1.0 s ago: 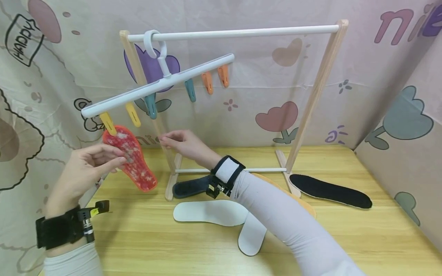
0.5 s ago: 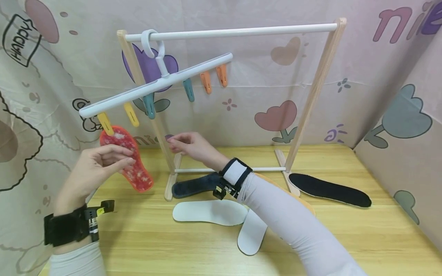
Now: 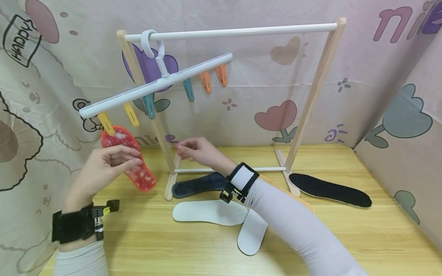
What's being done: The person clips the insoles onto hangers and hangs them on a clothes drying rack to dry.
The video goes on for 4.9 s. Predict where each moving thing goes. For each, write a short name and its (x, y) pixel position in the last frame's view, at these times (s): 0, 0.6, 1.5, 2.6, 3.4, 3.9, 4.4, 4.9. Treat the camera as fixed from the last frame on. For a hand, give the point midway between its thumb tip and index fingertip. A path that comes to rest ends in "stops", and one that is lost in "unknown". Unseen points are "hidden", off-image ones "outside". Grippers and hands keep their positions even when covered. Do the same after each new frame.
dark gray insole: (203, 184) (203, 184) (203, 184) (203, 184) (203, 184) (217, 183) stops
left hand: (139, 161) (156, 164) (184, 170) (208, 175) (212, 179) stops
right hand: (178, 149) (189, 161) (205, 179) (223, 195) (229, 203) stops

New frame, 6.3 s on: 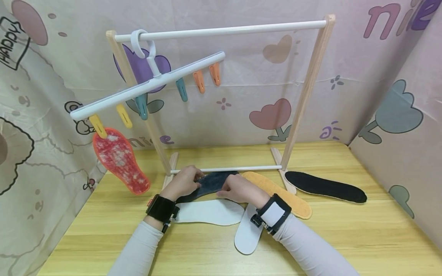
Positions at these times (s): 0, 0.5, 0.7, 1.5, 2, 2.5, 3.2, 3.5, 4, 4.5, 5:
dark gray insole: (207, 185) (206, 186) (206, 187) (206, 183) (207, 175) (209, 168) (210, 162) (210, 161) (210, 160) (208, 160) (205, 160)
left hand: (204, 184) (203, 185) (202, 186) (201, 184) (201, 178) (202, 175) (202, 172) (202, 172) (203, 171) (204, 166) (200, 165)
right hand: (224, 201) (224, 202) (225, 201) (227, 200) (226, 186) (223, 172) (225, 162) (226, 161) (225, 160) (223, 160) (221, 160)

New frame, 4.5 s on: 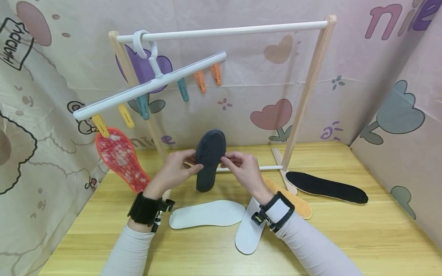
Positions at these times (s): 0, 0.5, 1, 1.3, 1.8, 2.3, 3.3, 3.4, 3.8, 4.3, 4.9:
dark gray insole: (209, 159) (207, 160) (204, 159) (200, 159) (191, 159) (183, 161) (168, 164) (167, 164) (162, 165) (158, 165) (153, 164)
left hand: (205, 166) (201, 165) (197, 159) (192, 156) (180, 153) (170, 153) (154, 156) (152, 156) (146, 156) (141, 156) (135, 156)
right hand: (224, 160) (222, 159) (220, 159) (216, 158) (206, 157) (198, 157) (185, 151) (183, 150) (176, 146) (166, 140) (148, 129)

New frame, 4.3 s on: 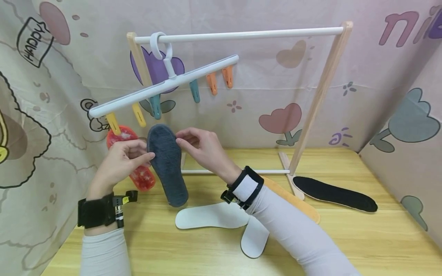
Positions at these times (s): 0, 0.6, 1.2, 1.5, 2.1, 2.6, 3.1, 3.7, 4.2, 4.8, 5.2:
dark gray insole: (167, 165) (163, 163) (158, 164) (157, 165) (152, 165) (152, 166) (153, 169) (154, 172) (156, 169) (158, 164) (159, 163)
pale blue hanger with colored clips: (167, 85) (167, 85) (167, 85) (168, 85) (169, 85) (171, 84) (171, 85) (173, 84) stops
left hand: (152, 155) (145, 155) (139, 155) (138, 155) (134, 155) (135, 157) (137, 159) (139, 161) (141, 159) (143, 155) (143, 155)
right hand: (177, 140) (159, 128) (143, 114) (141, 113) (138, 107) (140, 107) (138, 110) (137, 112) stops

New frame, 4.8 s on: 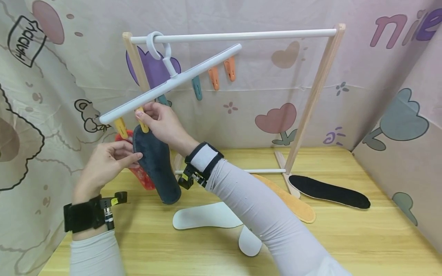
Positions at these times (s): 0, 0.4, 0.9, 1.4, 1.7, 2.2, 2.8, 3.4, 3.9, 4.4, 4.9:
dark gray insole: (156, 164) (157, 163) (159, 163) (160, 162) (160, 159) (160, 158) (161, 149) stops
left hand: (139, 156) (140, 155) (142, 156) (143, 156) (143, 157) (143, 160) (146, 161) (157, 161) (167, 164) (179, 167) (192, 171)
right hand: (137, 113) (137, 113) (140, 113) (148, 118) (153, 124) (160, 128) (169, 131) (179, 141) (191, 151) (203, 158) (218, 166)

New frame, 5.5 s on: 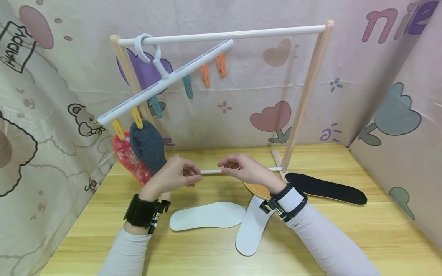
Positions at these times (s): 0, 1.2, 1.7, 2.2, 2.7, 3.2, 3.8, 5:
orange insole: (260, 190) (260, 190) (260, 190) (260, 190) (260, 190) (285, 193) (286, 193) (279, 191)
left hand: (203, 181) (235, 184) (248, 191) (250, 192) (250, 195) (251, 198) (253, 201) (249, 195)
right hand: (223, 170) (242, 172) (249, 172) (255, 174) (263, 176) (270, 181) (270, 183) (265, 177)

